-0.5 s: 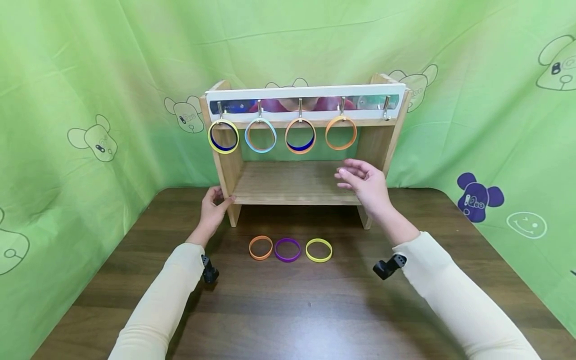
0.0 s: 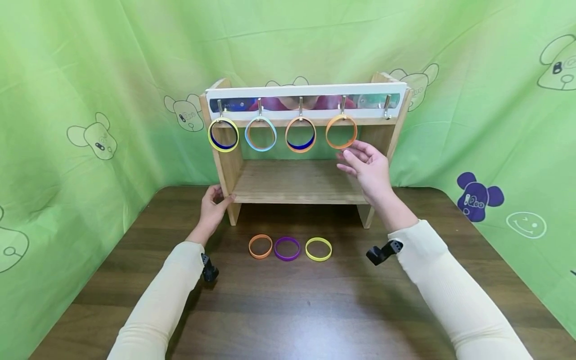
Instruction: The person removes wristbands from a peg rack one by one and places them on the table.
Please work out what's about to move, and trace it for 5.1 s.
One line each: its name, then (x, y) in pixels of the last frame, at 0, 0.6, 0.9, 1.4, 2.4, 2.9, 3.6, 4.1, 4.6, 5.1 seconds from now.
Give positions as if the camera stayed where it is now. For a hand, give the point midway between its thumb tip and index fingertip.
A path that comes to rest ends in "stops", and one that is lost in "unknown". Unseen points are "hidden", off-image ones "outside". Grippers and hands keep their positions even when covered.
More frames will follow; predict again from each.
orange wristband: (341, 132) (342, 133) (343, 132) (351, 126) (357, 158) (356, 182) (356, 207) (353, 225) (353, 235) (351, 242)
right hand: (360, 147) (362, 143) (365, 143) (373, 135) (382, 162) (383, 185) (383, 207) (380, 224) (380, 234) (379, 242)

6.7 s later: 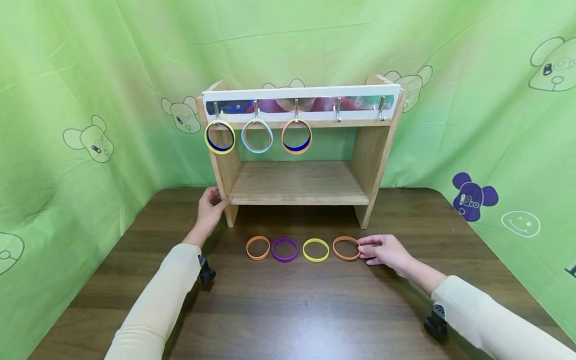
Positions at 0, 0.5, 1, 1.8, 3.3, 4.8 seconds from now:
right hand: (372, 246) (374, 245) (373, 227) (350, 185) (322, 149) (323, 140)

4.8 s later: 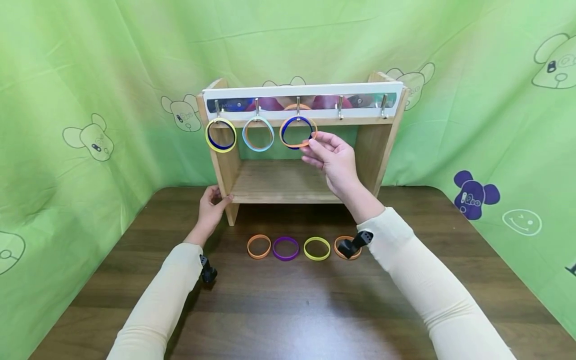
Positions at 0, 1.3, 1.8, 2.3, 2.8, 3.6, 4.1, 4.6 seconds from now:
orange wristband: (299, 132) (337, 177) (353, 198) (368, 215) (374, 231) (380, 245) (378, 248) (377, 248)
right hand: (325, 138) (365, 179) (381, 198) (398, 213) (403, 228) (405, 243) (405, 246) (404, 248)

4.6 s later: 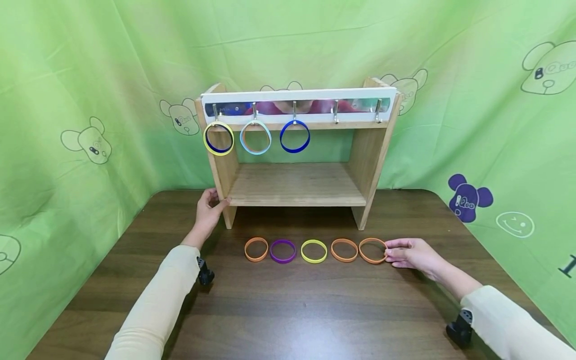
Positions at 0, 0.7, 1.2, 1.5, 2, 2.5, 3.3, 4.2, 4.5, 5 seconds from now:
right hand: (399, 250) (400, 250) (401, 238) (391, 224) (372, 196) (351, 172) (323, 149) (316, 147) (317, 146) (320, 142)

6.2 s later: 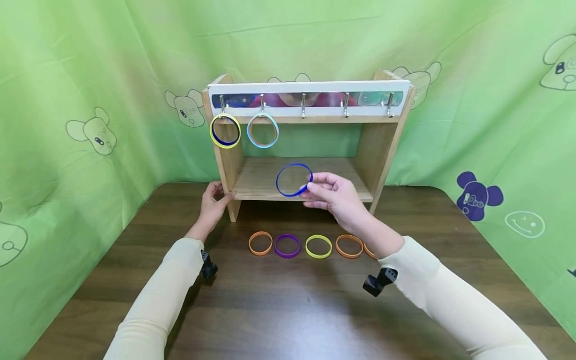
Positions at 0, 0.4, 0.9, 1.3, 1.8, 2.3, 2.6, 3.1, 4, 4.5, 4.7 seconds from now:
dark blue wristband: (294, 180) (282, 217) (269, 240) (259, 259) (257, 268) (257, 271) stops
right hand: (322, 183) (311, 215) (298, 240) (288, 256) (285, 263) (284, 266) (283, 267) (282, 268) (283, 268) (284, 266) (285, 260)

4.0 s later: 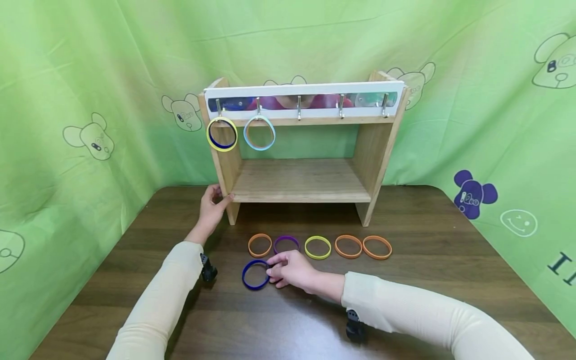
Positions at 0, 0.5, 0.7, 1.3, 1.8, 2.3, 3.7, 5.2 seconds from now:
right hand: (282, 269) (283, 267) (284, 261) (280, 228) (289, 178) (292, 148) (286, 139) (289, 132)

